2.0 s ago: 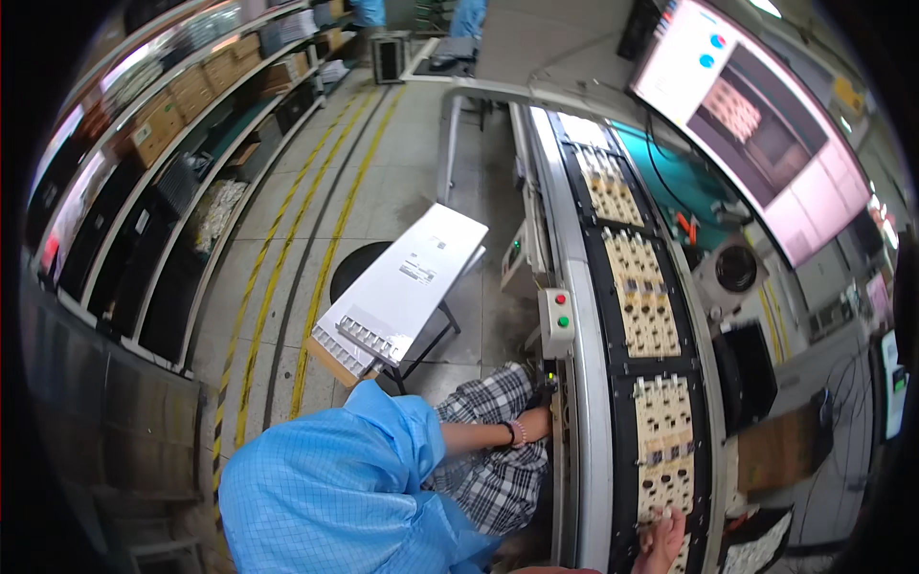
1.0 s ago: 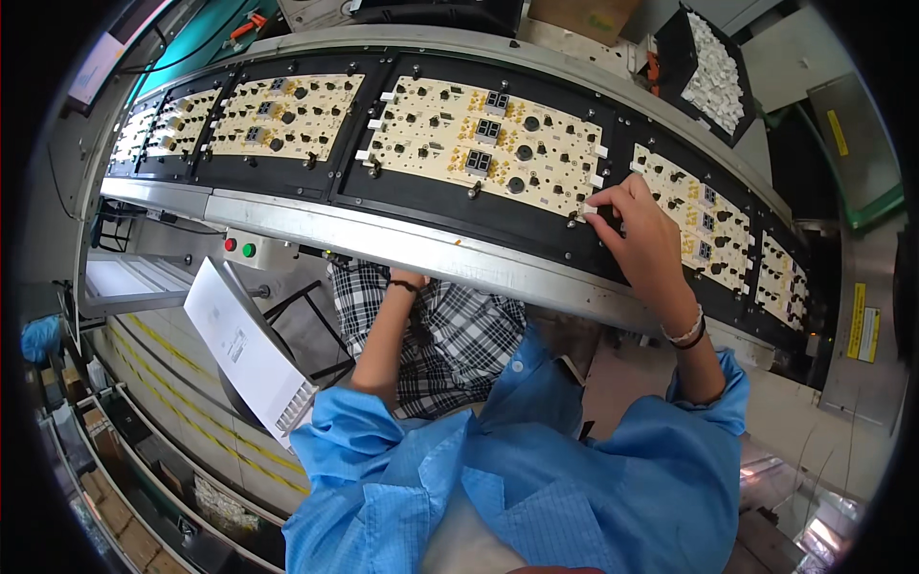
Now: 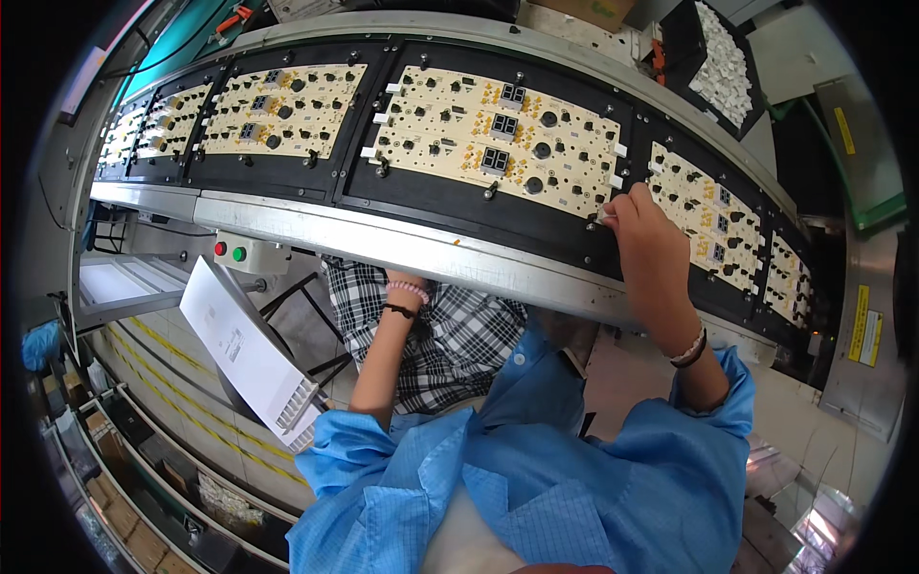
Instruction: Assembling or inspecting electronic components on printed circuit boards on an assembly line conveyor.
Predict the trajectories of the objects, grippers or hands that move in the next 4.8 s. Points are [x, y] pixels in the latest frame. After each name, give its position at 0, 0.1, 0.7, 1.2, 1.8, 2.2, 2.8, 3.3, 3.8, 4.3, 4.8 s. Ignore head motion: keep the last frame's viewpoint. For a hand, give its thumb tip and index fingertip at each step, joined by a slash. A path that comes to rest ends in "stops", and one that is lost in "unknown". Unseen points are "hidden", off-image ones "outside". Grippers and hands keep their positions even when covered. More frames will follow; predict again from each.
left hand: [431, 267]/[423, 249] [432, 254]/[425, 241] [435, 248]/[432, 235] [425, 252]/[425, 240] [411, 260]/[407, 243] [409, 205]/[424, 185] [410, 145]/[397, 93] [407, 177]/[390, 125] [415, 202]/[388, 142] [405, 314]/[389, 288] [417, 291]/[412, 283]
right hand: [611, 215]/[615, 213] [614, 215]/[616, 209] [621, 169]/[612, 150] [622, 201]/[612, 179] [650, 189]/[629, 179] [613, 170]/[594, 163] [587, 192]/[570, 190] [575, 184]/[558, 180] [596, 164]/[579, 165] [412, 267]/[395, 277] [419, 256]/[403, 264]

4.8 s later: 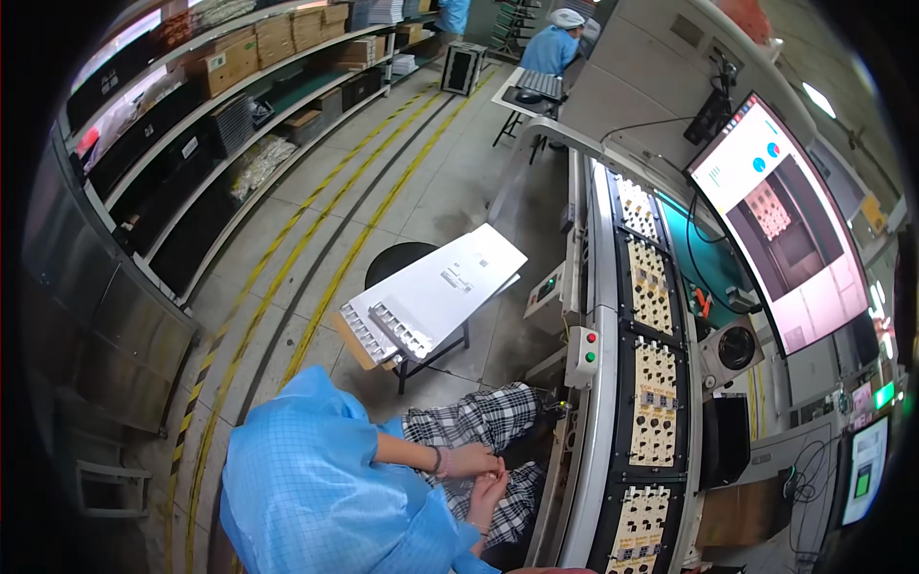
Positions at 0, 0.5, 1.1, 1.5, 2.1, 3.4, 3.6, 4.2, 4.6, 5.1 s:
left hand: [488, 475]/[493, 470] [499, 477]/[509, 470] [514, 478]/[518, 475] [525, 476]/[529, 476] [517, 471]/[523, 468] stops
right hand: [507, 470]/[499, 456] [503, 475]/[507, 464] [522, 478]/[520, 468] [525, 482]/[514, 474] [512, 474]/[510, 466] [506, 469]/[505, 460] stops

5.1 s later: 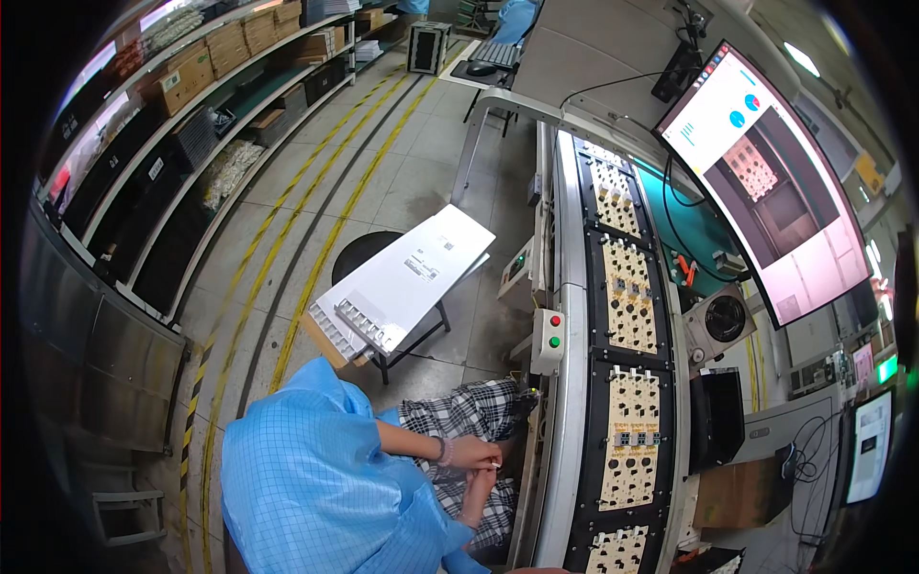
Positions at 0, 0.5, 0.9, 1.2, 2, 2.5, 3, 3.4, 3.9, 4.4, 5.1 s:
small white plastic connector: [495, 465] [495, 464] [493, 463] [488, 468] [531, 521] [518, 507] [525, 519] [561, 500] [592, 501] [612, 495] [618, 483]
left hand: [494, 468]/[498, 461] [494, 467]/[497, 459] [493, 467]/[497, 459] [487, 470]/[489, 465] [522, 508]/[543, 517] [511, 498]/[527, 505] [517, 521]/[529, 515] [551, 508]/[561, 502] [585, 504]/[614, 493] [602, 501]/[624, 491] [613, 486]/[622, 478]
right hand: [485, 457]/[488, 448] [487, 457]/[488, 448] [487, 456]/[484, 448] [477, 468]/[476, 461] [642, 525]/[649, 527] [644, 513]/[653, 514] [642, 527]/[650, 527] [637, 525]/[649, 517] [592, 506]/[603, 491] [610, 506]/[617, 496] [614, 494]/[626, 485]

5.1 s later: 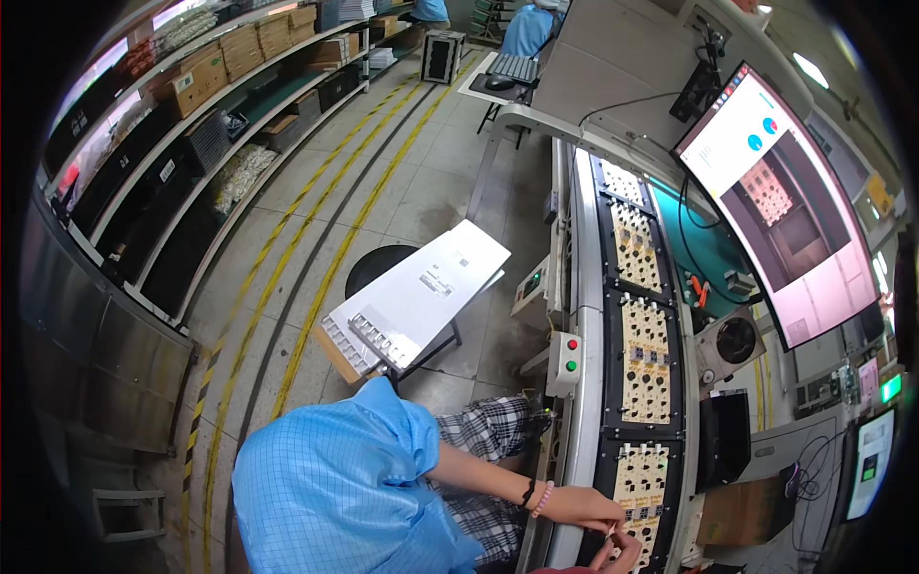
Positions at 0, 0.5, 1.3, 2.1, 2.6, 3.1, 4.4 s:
small white plastic connector: [612, 530] [612, 531] outside hidden hidden hidden hidden
left hand: [606, 533]/[616, 525] [607, 531]/[616, 524] [613, 505]/[631, 505] [604, 532]/[608, 531] [582, 546]/[595, 544] [629, 488]/[625, 496] [618, 490]/[612, 500]
right hand: [607, 540]/[620, 530] [612, 548]/[621, 539] outside outside/[612, 573] [573, 548]/[592, 542] outside outside

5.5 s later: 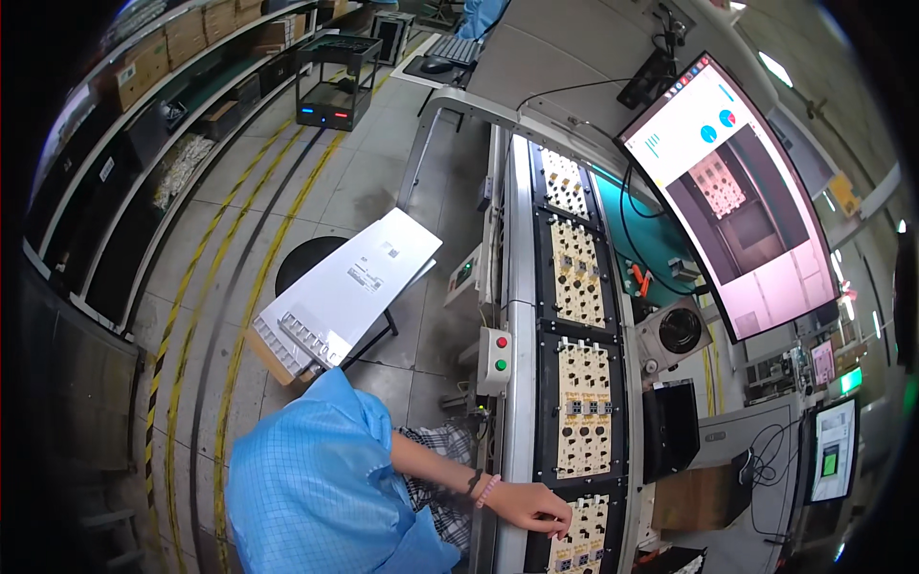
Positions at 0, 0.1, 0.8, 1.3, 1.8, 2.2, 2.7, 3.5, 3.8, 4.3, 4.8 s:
left hand: [561, 527]/[555, 533] [561, 525]/[556, 531] [568, 509]/[564, 516] [567, 513]/[564, 520] [566, 514]/[564, 521] [566, 493]/[557, 507] [556, 482]/[542, 494] [553, 479]/[539, 489] [557, 486]/[541, 495] [577, 524]/[600, 513] [565, 528]/[595, 513]
right hand: [684, 555]/[689, 552] [690, 554]/[695, 552] outside outside outside outside outside outside outside outside outside

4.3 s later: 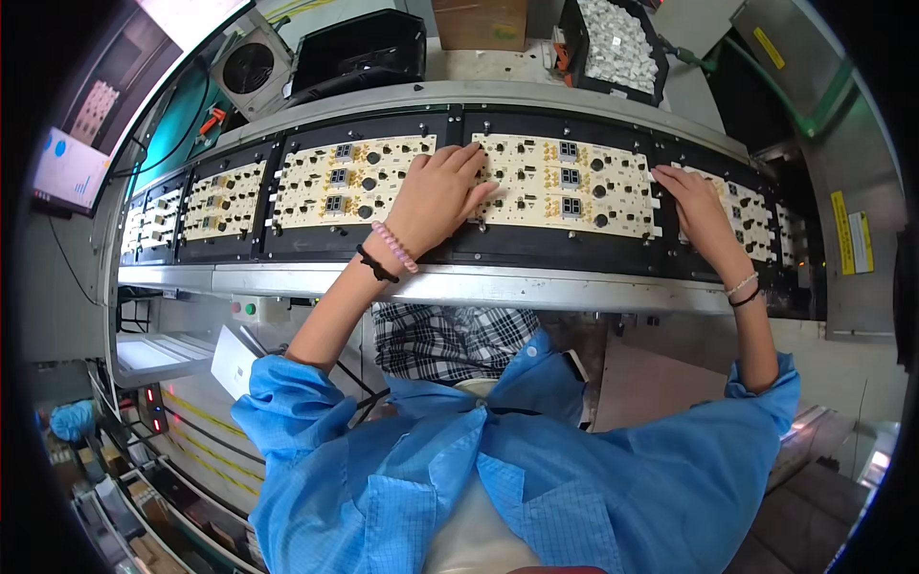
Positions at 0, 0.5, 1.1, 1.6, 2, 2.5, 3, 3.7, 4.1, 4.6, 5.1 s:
left hand: [492, 190]/[482, 154] [494, 209]/[480, 163] [493, 255]/[473, 199] [453, 252]/[432, 188] [313, 234]/[303, 206] [314, 239]/[304, 214] [330, 214]/[324, 199] [316, 217]/[319, 207] [309, 226]/[318, 216] [348, 159]/[400, 143] [365, 156]/[380, 136]
right hand: [680, 198]/[659, 171] [682, 201]/[662, 177] [688, 249]/[665, 226] [620, 229]/[593, 202] [593, 192]/[584, 182] [591, 79]/[598, 88] [548, 14]/[556, 4] [607, 15]/[609, 13] outside [366, 158]/[356, 157] [367, 179]/[341, 183]

